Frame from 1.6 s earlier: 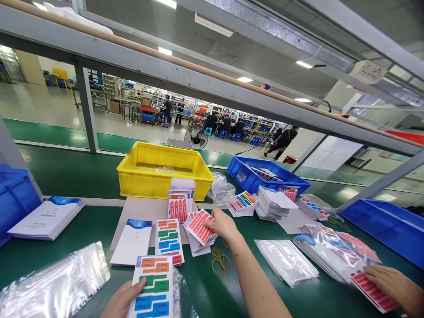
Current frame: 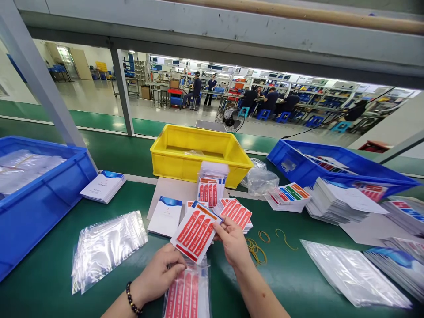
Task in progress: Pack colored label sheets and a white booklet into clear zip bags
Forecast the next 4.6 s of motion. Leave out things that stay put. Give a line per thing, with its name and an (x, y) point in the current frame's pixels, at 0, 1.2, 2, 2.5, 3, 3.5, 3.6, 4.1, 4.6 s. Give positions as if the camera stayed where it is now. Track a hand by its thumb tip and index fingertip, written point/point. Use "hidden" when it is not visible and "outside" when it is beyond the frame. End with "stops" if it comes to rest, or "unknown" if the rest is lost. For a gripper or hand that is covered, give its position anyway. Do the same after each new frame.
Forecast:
red label sheet: (195, 233) (183, 296) (191, 302) stops
clear zip bag: (109, 247) (109, 247) (109, 247) (113, 239) (164, 266) (165, 261) (163, 264) (171, 267) (176, 292)
left hand: (184, 264)/(186, 276) (183, 251)/(176, 258) (164, 247)/(167, 242) (119, 241)/(114, 252) (177, 257)/(166, 273) (183, 249)/(177, 263) (184, 253)/(176, 268) (173, 249)/(166, 261) (158, 274)/(156, 282)
right hand: (214, 220)/(214, 218) (192, 258)/(190, 255) (194, 248)/(192, 248) (196, 240)/(195, 248) (183, 255)/(176, 244) (184, 255)/(183, 264) (185, 256)/(187, 269) (182, 264)/(180, 256) (178, 279)/(188, 286)

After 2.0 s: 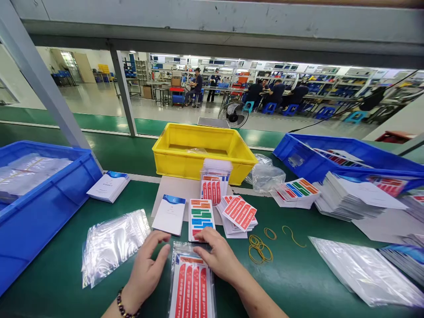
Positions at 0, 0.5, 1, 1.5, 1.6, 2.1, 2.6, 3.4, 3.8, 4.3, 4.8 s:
clear zip bag: (115, 245) (119, 236) (168, 262) (169, 257) (167, 260) (174, 263) (179, 287) (232, 279) stops
white booklet with blue top: (170, 214) (170, 214) (170, 214) (170, 214) (170, 214) (170, 214) (170, 214) (165, 259) (193, 269) (191, 257) (190, 262)
multicolored label sheet: (201, 218) (201, 218) (201, 218) (201, 218) (201, 218) (201, 218) (201, 218) (201, 218) (203, 214) (217, 223) (191, 257)
left hand: (168, 244)/(171, 239) (125, 238)/(121, 249) (181, 253)/(170, 269) (187, 245)/(181, 259) (188, 250)/(180, 264) (177, 246)/(171, 257) (163, 269)/(161, 277) (162, 252)/(167, 253) (192, 268)/(200, 269) (190, 233)/(203, 245) (193, 239)/(195, 246)
right hand: (198, 245)/(197, 245) (200, 237)/(199, 244) (187, 252)/(180, 241) (188, 251)/(187, 260) (190, 253)/(191, 265) (186, 260)/(184, 253) (183, 275)/(192, 281) (192, 251)/(185, 241) (210, 228)/(203, 227) (235, 247)/(223, 239) (235, 216)/(238, 211)

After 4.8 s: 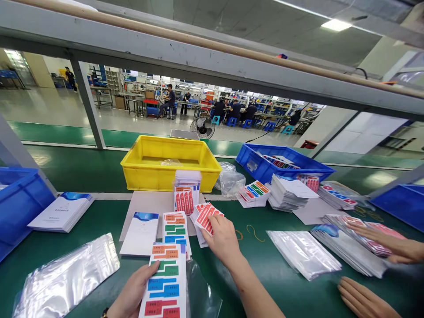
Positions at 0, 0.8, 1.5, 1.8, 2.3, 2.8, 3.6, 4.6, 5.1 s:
clear zip bag: (201, 290) hidden hidden hidden (170, 300) (169, 294) (166, 306) (166, 312) (166, 312)
red label sheet: (209, 218) (163, 273) (169, 282) (168, 282) (179, 242) (171, 275) outside stops
left hand: (165, 259)/(169, 266) (158, 250)/(173, 258) (170, 271)/(174, 274) (170, 271)/(174, 273) (171, 282)/(170, 301) (167, 273)/(167, 285) (166, 269)/(159, 278) (160, 281)/(168, 260) outside/(192, 294)
right hand: (206, 225)/(208, 220) (174, 291)/(163, 286) (178, 256)/(185, 262) (179, 256)/(181, 245) (198, 232)/(196, 228) unknown

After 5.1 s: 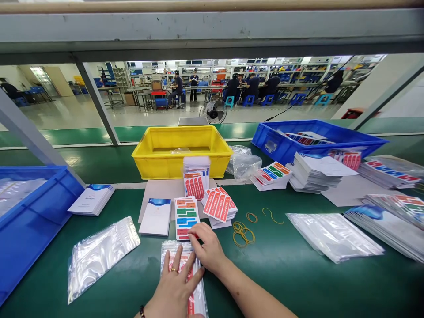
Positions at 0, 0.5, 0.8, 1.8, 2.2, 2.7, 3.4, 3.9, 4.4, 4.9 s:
clear zip bag: (103, 254) (102, 251) (102, 250) (158, 263) (158, 260) (166, 263) (173, 271) (164, 269) (185, 265) (185, 265)
white booklet with blue top: (156, 216) (156, 216) (156, 216) (156, 216) (156, 216) (156, 216) (156, 216) (154, 213) (160, 262) (164, 260)
left hand: outside/(204, 267) (120, 244)/(115, 256) (116, 251)/(110, 261) (178, 236)/(173, 253) (179, 243)/(174, 255) (171, 239)/(163, 251) (167, 271)/(166, 281) (149, 237)/(172, 253) (155, 258)/(168, 252) (159, 240)/(175, 246)
right hand: (191, 233)/(187, 237) (192, 237)/(188, 241) (190, 237)/(186, 242) (181, 249)/(171, 238) (180, 245)/(180, 258) (178, 251)/(175, 244) (169, 239)/(167, 242) (166, 227)/(161, 227) (190, 235)/(180, 224) (192, 229)/(181, 220)

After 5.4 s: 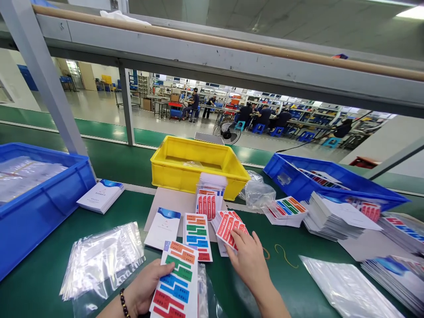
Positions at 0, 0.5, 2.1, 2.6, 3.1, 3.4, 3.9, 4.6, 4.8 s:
clear zip bag: (209, 294) hidden (185, 306) (182, 300) (183, 300) (180, 302) (178, 305) (190, 314) (190, 314)
red label sheet: (231, 230) (179, 273) (195, 250) (180, 303) (180, 315) (177, 317) (177, 316) outside outside
clear zip bag: (104, 284) (104, 284) (104, 284) (104, 284) (104, 284) (104, 284) (104, 284) (138, 267) (151, 282)
left hand: (180, 262)/(183, 266) (175, 251)/(187, 265) (183, 280)/(183, 294) (182, 269)/(181, 280) (183, 268)/(176, 272) (182, 269)/(175, 277) (173, 268)/(175, 266) (137, 278)/(130, 296) (169, 294)/(160, 310)
right hand: (229, 239)/(228, 231) (183, 291)/(175, 291) (212, 238)/(212, 238) (194, 259)/(193, 264) (192, 274)/(187, 265) (187, 272)/(191, 280) (189, 267)/(188, 271) (184, 271)/(177, 268) (179, 274)/(173, 259)

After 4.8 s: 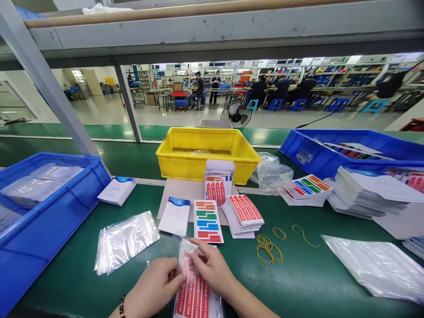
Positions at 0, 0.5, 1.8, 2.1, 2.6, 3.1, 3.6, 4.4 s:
clear zip bag: (166, 261) (175, 257) (173, 283) (234, 268) stops
white booklet with blue top: (175, 216) (175, 216) (175, 216) (173, 215) (167, 270) (190, 271) (195, 262) (189, 264)
multicolored label sheet: (207, 221) (207, 221) (207, 221) (207, 221) (206, 221) (194, 248) (198, 250) (191, 251)
red label sheet: (244, 208) (244, 208) (244, 208) (244, 208) (244, 208) (244, 208) (243, 207) (196, 239)
left hand: (182, 270)/(175, 283) (194, 244)/(190, 258) (175, 266)/(170, 279) (163, 242)/(169, 261) (167, 254)/(176, 257) (187, 241)/(199, 253) (198, 239)/(201, 245) (189, 229)/(201, 237)
right hand: (191, 254)/(185, 241) (195, 255)/(191, 256) (181, 242)/(177, 237) (178, 234)/(178, 239) (216, 241)/(204, 225) (205, 260)/(198, 258) (239, 211)/(247, 217) (195, 260)/(189, 257)

